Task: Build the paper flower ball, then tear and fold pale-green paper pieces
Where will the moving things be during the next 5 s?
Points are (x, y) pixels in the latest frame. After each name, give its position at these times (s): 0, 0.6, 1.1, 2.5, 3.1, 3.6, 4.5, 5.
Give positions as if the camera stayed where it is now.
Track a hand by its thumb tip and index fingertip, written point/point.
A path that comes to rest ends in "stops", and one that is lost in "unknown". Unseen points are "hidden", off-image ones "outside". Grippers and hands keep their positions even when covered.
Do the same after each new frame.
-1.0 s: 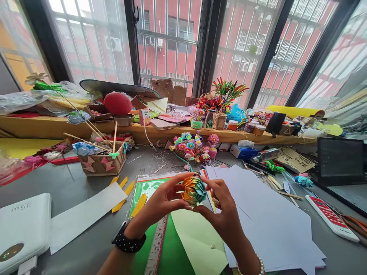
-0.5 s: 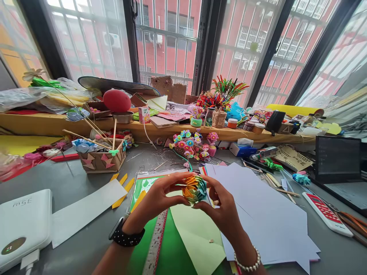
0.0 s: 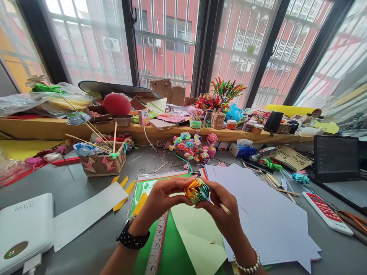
multicolored paper flower ball: (197, 192) (198, 190) (197, 192) (193, 190) (170, 178) (162, 181) (178, 192) (188, 196)
thin wooden stick: (224, 207) (224, 203) (224, 205) (220, 204) (217, 198) (233, 198) (193, 217) (193, 217)
left hand: (191, 202)/(192, 181) (191, 201)/(195, 177) (193, 207)/(196, 181) (187, 198)/(194, 175) (165, 167)/(174, 163) (161, 171)/(163, 167) (180, 177)/(181, 180) (182, 180)/(196, 177)
right hand: (196, 201)/(200, 181) (199, 202)/(201, 179) (199, 202)/(199, 178) (194, 204)/(198, 179) (201, 195)/(200, 183) (240, 187)/(222, 187) (190, 199)/(189, 183) (181, 191)/(178, 186)

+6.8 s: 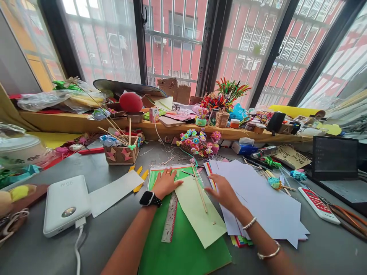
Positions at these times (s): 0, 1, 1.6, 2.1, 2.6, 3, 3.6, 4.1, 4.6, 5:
pale-green paper sheet: (199, 210) (194, 195) (186, 166) (192, 174) (191, 169) (189, 174) (196, 180) (194, 177) (195, 180) (197, 190)
left hand: (182, 178)/(179, 174) (143, 174)/(140, 167) (181, 164)/(182, 166) (185, 182)/(186, 183) (178, 167)/(185, 169) (183, 174)/(184, 173) (186, 173)/(186, 173) (184, 173)/(185, 171) (183, 175)/(183, 176) (188, 181)/(187, 185)
right hand: (206, 187)/(208, 177) (195, 227)/(187, 200) (197, 168)/(194, 163) (200, 169)/(197, 165) (206, 175)/(195, 164) (203, 174)/(201, 158) (198, 173)/(198, 170) (196, 173)/(196, 171) (202, 170)/(202, 172) (198, 174)/(198, 177)

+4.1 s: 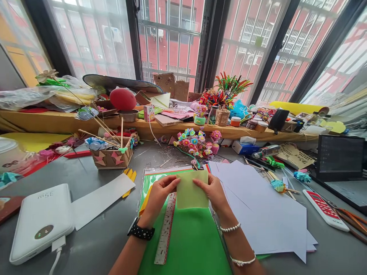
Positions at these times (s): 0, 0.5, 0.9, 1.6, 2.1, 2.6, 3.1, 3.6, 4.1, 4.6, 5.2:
pale-green paper sheet: (192, 189) (194, 193) (196, 205) (193, 223) (188, 223) (185, 212) (187, 210) (192, 210) (187, 212) (187, 208) (185, 207)
left hand: (182, 181)/(182, 177) (181, 182)/(180, 183) (186, 189)/(185, 194) (188, 197)/(187, 201) (188, 190)/(187, 196) (183, 187)/(183, 191) (184, 187)/(184, 191) (181, 183)/(183, 185) (181, 190)/(184, 193) (180, 187)/(181, 191) (181, 187)/(182, 188)
right hand: (195, 180)/(195, 177) (202, 177)/(201, 178) (198, 180)/(198, 183) (191, 189)/(191, 193) (189, 195)/(189, 199) (196, 191)/(195, 194) (199, 182)/(196, 183) (193, 188)/(190, 190) (189, 189)/(186, 191) (197, 185)/(193, 186) (192, 186)/(189, 188)

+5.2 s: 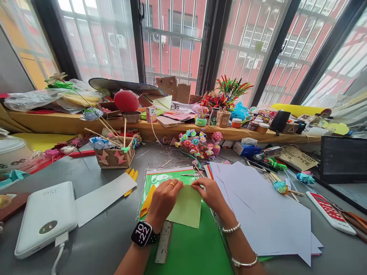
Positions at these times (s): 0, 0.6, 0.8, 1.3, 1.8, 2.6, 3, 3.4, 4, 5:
pale-green paper sheet: (186, 206) (188, 208) (189, 204) (187, 203) (187, 206) (189, 204) (189, 198) (194, 176) (193, 176) (189, 188)
left hand: (181, 186)/(182, 187) (183, 186)/(184, 186) (179, 184)/(182, 185) (182, 186)/(184, 187) (180, 186)/(184, 185) (182, 186)/(184, 186) (179, 181)/(179, 174) (185, 183)/(184, 182) (180, 179)/(177, 173) (182, 182)/(178, 181)
right hand: (192, 186)/(189, 188) (192, 186)/(189, 183) (193, 186)/(189, 188) (195, 184)/(191, 185) (192, 185)/(189, 187) (194, 182)/(192, 181) (199, 179)/(196, 181) (210, 170)/(207, 171) (203, 175)/(203, 175) (202, 176)/(199, 179)

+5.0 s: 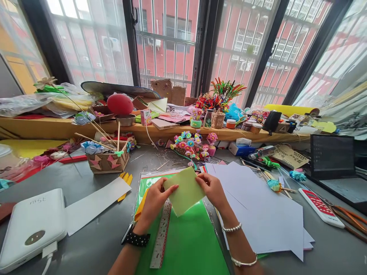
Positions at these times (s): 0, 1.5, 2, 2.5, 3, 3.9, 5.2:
pale-green paper sheet: (185, 191) (182, 213) (182, 213) (184, 217) (184, 215) (190, 206) (176, 179)
left hand: (177, 185)/(173, 184) (179, 184)/(181, 188) (179, 184)/(180, 188) (183, 190)/(184, 192) (176, 187)/(177, 187) (173, 184)/(174, 185) (159, 175)/(160, 175)
right hand: (197, 178)/(194, 181) (186, 188)/(183, 191) (185, 186)/(184, 188) (184, 190)/(183, 193) (185, 190)/(183, 193) (191, 185)/(190, 189) (190, 182)/(190, 189)

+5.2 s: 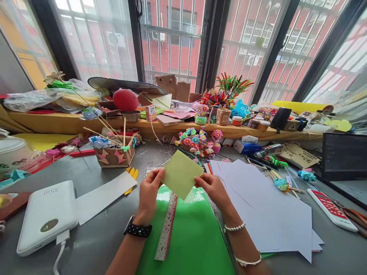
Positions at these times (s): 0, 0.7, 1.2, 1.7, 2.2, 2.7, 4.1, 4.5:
pale-green paper sheet: (181, 175) (185, 181) (180, 176) (188, 169) (190, 152) (221, 156) (227, 173) (229, 174)
left hand: (164, 170)/(165, 170) (192, 194)/(178, 163) (172, 174)/(170, 165) (182, 171)/(177, 159) (186, 154)/(171, 130) (196, 148)/(196, 144) (202, 165)/(205, 154) (201, 167)/(207, 155)
right hand: (195, 178)/(195, 185) (189, 184)/(195, 190) (202, 173)/(202, 179) (200, 160)/(206, 150) (202, 145)/(202, 144) (209, 148)/(207, 147) (209, 156)/(201, 149) (211, 157)/(202, 152)

